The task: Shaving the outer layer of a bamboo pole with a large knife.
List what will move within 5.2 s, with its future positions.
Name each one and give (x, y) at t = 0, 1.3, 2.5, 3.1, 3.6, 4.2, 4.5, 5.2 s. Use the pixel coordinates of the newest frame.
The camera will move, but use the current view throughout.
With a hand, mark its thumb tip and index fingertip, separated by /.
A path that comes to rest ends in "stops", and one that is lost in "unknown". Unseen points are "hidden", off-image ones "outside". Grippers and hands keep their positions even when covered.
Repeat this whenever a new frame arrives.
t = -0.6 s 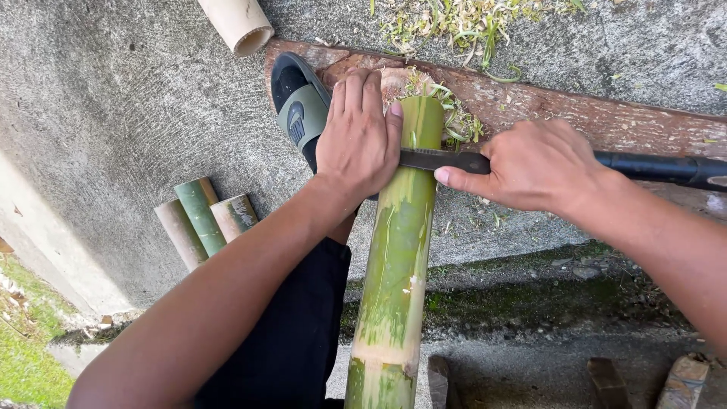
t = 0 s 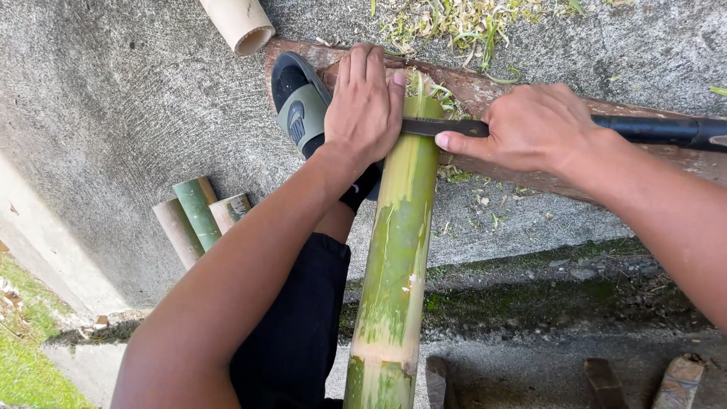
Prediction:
large black-handled knife: (500, 130) (498, 193) (489, 149) (489, 195) (487, 136) (493, 149) (499, 96) (564, 144)
left hand: (399, 76)/(379, 48) (398, 135)/(377, 92) (394, 101)/(370, 65) (397, 140)/(373, 97) (399, 92)/(379, 59) (403, 96)/(377, 58) (419, 46)/(395, 8) (424, 219)/(398, 174)
right hand: (443, 153)/(524, 157) (448, 212)/(521, 221) (442, 171)/(516, 180) (443, 215)/(510, 225) (440, 159)/(512, 169) (448, 169)/(510, 178) (448, 104)/(515, 130) (518, 134)/(564, 186)

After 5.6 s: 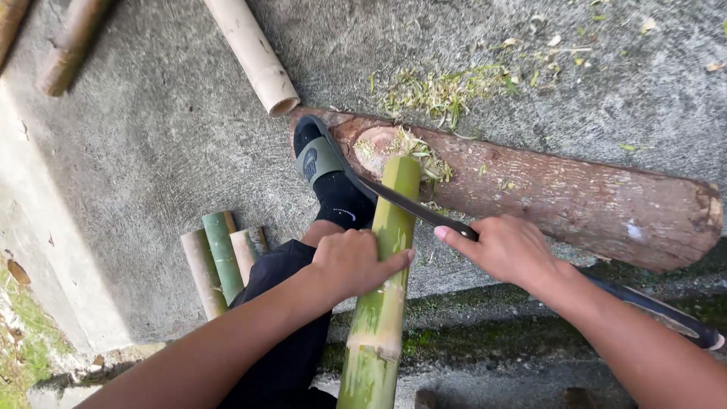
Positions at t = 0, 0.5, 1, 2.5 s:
large black-handled knife: (479, 236) (459, 241) (457, 240) (455, 226)
left hand: (413, 257)/(364, 258) (375, 189)/(366, 182) (381, 190)/(371, 164) (373, 186)/(364, 165)
right hand: (440, 236)/(488, 262) (420, 256)/(478, 266) (417, 255)/(476, 262) (417, 247)/(484, 247)

